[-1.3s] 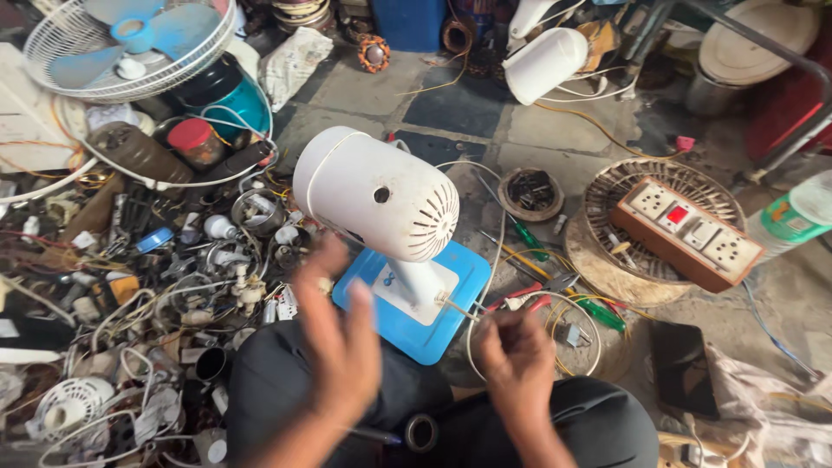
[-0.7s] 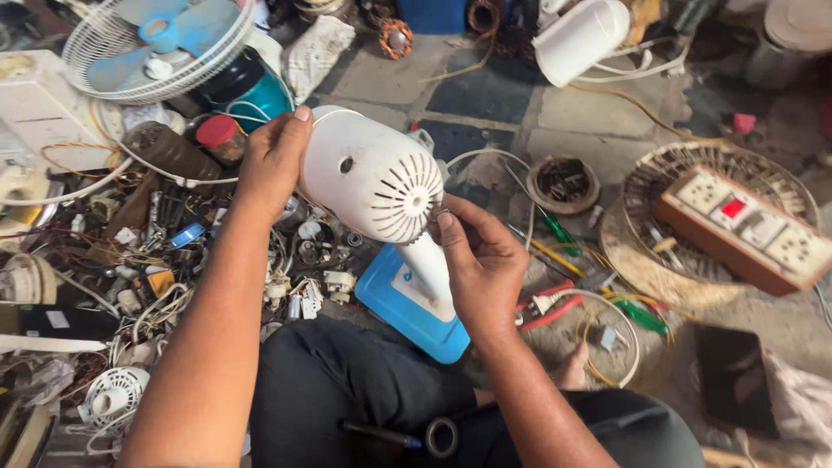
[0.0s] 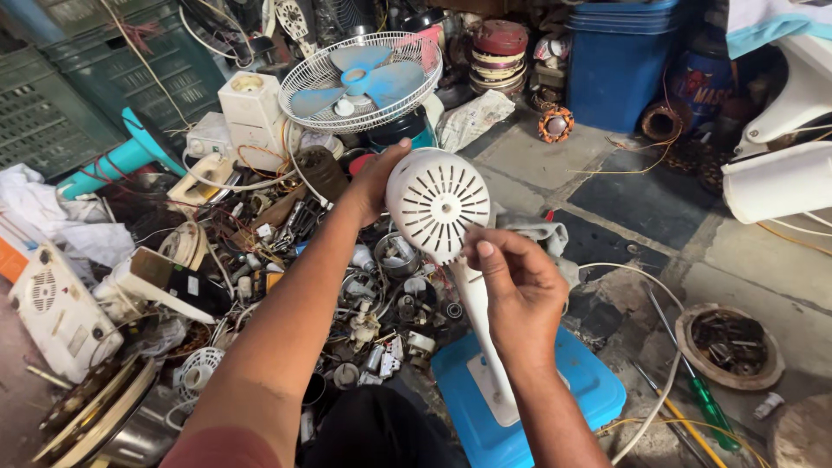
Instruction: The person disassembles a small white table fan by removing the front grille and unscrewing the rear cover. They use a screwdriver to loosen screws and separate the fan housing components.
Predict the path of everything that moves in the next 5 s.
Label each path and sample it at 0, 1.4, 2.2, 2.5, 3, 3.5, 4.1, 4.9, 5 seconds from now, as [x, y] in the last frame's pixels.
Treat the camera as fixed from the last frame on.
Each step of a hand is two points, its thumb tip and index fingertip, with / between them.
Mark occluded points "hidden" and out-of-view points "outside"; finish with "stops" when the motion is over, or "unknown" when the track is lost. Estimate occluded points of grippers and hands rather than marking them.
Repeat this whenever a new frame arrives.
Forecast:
white table fan body with blue base: [446, 234] [466, 264] [456, 251] [457, 261] [459, 262] [449, 249] [464, 266] [460, 261] [459, 260]
left hand: [406, 138]/[425, 157] [413, 169]/[436, 183] [399, 170]/[429, 180] [397, 174]/[426, 186] [399, 173]/[432, 187] [396, 169]/[426, 179] [415, 178]/[431, 186] [411, 171]/[434, 184] [410, 170]/[434, 183]
right hand: [486, 244]/[487, 234] [437, 298]/[531, 212] [430, 288]/[522, 202] [432, 304]/[524, 216] [430, 303]/[531, 213] [429, 288]/[515, 204] [437, 310]/[532, 227] [433, 301]/[529, 218] [433, 301]/[528, 217]

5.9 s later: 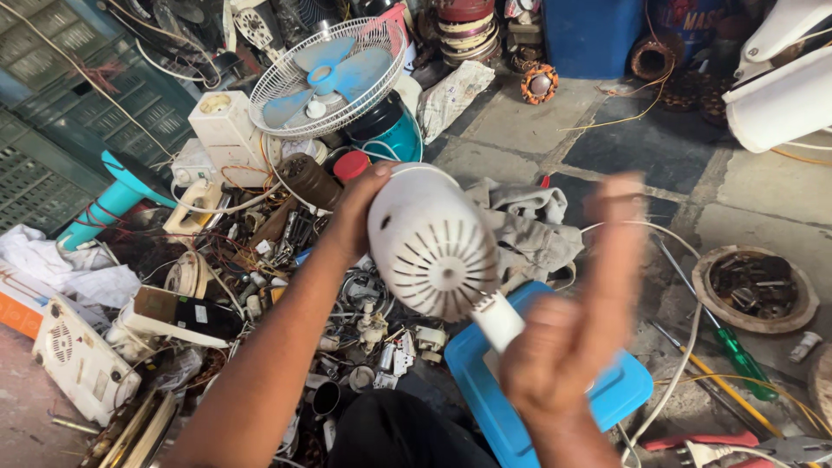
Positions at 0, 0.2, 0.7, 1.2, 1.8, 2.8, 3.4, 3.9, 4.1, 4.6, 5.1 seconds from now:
white table fan body with blue base: [442, 266] [427, 271] [429, 246] [423, 236] [429, 243] [426, 243] [426, 252] [424, 253] [427, 255] [432, 258] [431, 260]
left hand: [381, 167]/[418, 172] [386, 178]/[414, 182] [369, 150]/[400, 168] [361, 150]/[388, 164] [365, 156]/[396, 168] [361, 160]/[397, 173] [361, 165]/[400, 173] [367, 168]/[401, 173] [367, 168]/[403, 174] [364, 174]/[402, 179] [363, 175]/[406, 177]
right hand: [514, 273]/[596, 187] [484, 209]/[532, 124] [479, 261]/[506, 210] [432, 286]/[477, 216] [408, 292]/[487, 212] [396, 288]/[477, 194] [397, 302]/[480, 207] [399, 301]/[478, 212] [403, 305]/[484, 215] [408, 306]/[491, 214] [404, 306]/[492, 217]

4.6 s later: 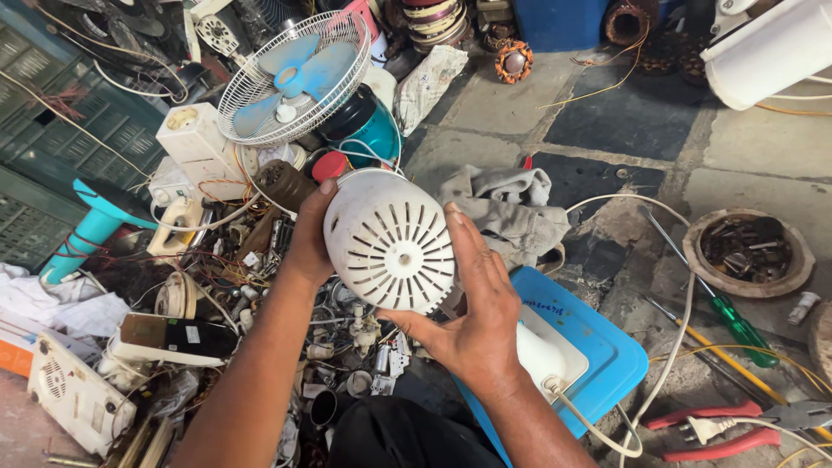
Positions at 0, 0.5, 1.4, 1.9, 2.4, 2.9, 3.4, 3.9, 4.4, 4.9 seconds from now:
white table fan body with blue base: [404, 263] [403, 265] [401, 262] [402, 264] [405, 260] [448, 299] [425, 304] [431, 313] [457, 331] [458, 285]
left hand: [327, 182]/[369, 182] [324, 183]/[373, 179] [376, 260]/[375, 182] [380, 259]/[373, 179] [397, 261]/[382, 179] [399, 198]/[439, 225] [389, 202]/[404, 236] [410, 258]/[428, 231] [438, 262]/[455, 233] [386, 193]/[428, 201]
right hand: [380, 318]/[455, 212] [378, 318]/[455, 216] [383, 309]/[455, 226] [381, 319]/[456, 221] [362, 328]/[459, 206] [420, 358]/[499, 232] [461, 285]/[462, 200] [493, 304]/[490, 207] [526, 315]/[529, 226] [456, 210]/[477, 153]

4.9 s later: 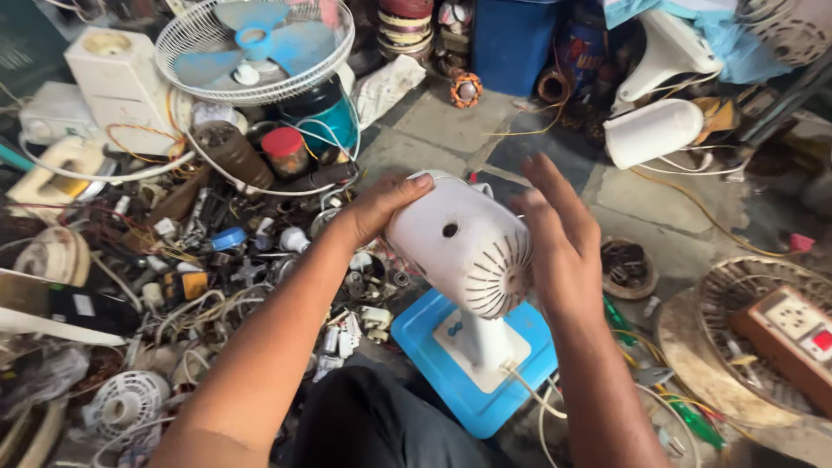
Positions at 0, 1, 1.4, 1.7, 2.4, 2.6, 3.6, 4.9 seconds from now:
white table fan body with blue base: [471, 266] [422, 230] stops
left hand: [428, 178]/[447, 193] [353, 149]/[384, 163] stops
right hand: [535, 197]/[537, 160] [404, 264]/[487, 177] [409, 264]/[487, 179] [408, 266]/[487, 182] [413, 263]/[488, 183] [410, 268]/[488, 186] [412, 272]/[489, 188] [418, 270]/[495, 192]

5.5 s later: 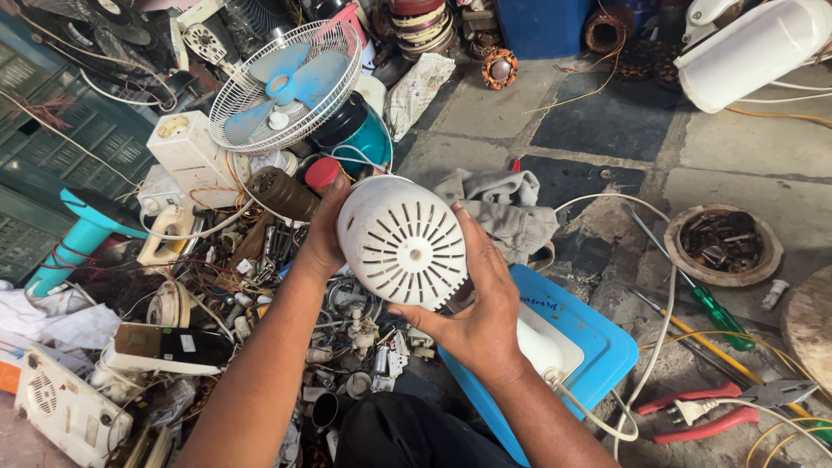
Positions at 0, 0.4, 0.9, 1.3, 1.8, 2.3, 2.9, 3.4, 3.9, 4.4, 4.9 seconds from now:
white table fan body with blue base: [413, 259] [416, 260] [415, 259] [416, 260] [415, 263] [411, 263] [411, 264] [420, 263] [422, 265] [423, 267] [435, 276]
left hand: [337, 178]/[385, 186] [340, 182]/[383, 189] [336, 186]/[378, 189] [332, 189]/[376, 190] [332, 189]/[376, 195] [332, 184]/[379, 188] [335, 189]/[382, 192] [342, 188]/[382, 191] [387, 285]/[351, 189] [394, 273]/[361, 189] [398, 267]/[361, 186]
right hand: [390, 312]/[464, 210] [394, 316]/[463, 211] [392, 312]/[460, 205] [396, 317]/[461, 209] [397, 322]/[465, 213] [393, 313]/[465, 216] [393, 315]/[466, 216] [401, 320]/[477, 214] [400, 319]/[477, 214] [465, 295]/[513, 227] [502, 295]/[507, 284]

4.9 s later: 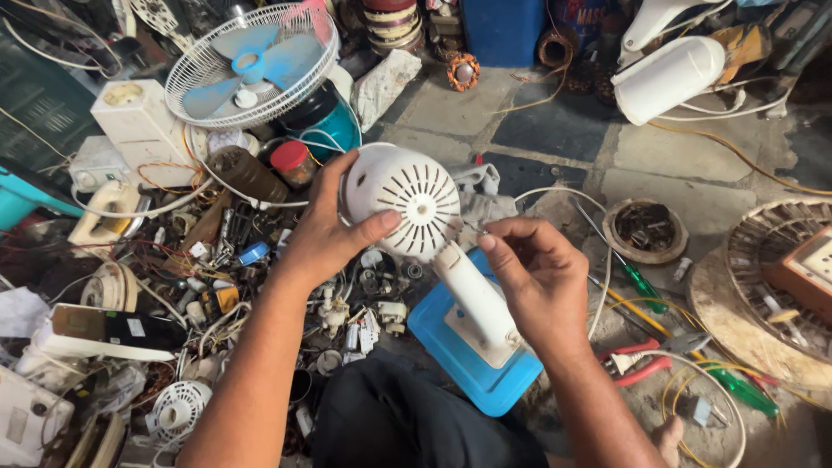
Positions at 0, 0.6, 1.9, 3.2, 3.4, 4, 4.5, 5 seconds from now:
white table fan body with blue base: [422, 231] [425, 235] [447, 269] [419, 241] stops
screwdriver with green handle and yellow sleeve: hidden hidden hidden [679, 259] [639, 243] [601, 236] [589, 243] [584, 239]
small metal screw: [472, 227] [461, 206] hidden hidden hidden hidden hidden hidden
left hand: [393, 218]/[354, 148] [394, 219]/[364, 165] [436, 218]/[433, 213] [431, 204]/[436, 197] [432, 203]/[437, 198] [434, 207]/[436, 202] [436, 207]/[438, 203] [428, 207]/[436, 196]
right hand: [486, 241]/[490, 232] [470, 217]/[473, 205] outside [659, 267]/[781, 220] [649, 254]/[769, 236] [606, 247]/[702, 247] [595, 254]/[700, 239] [593, 245]/[691, 240]

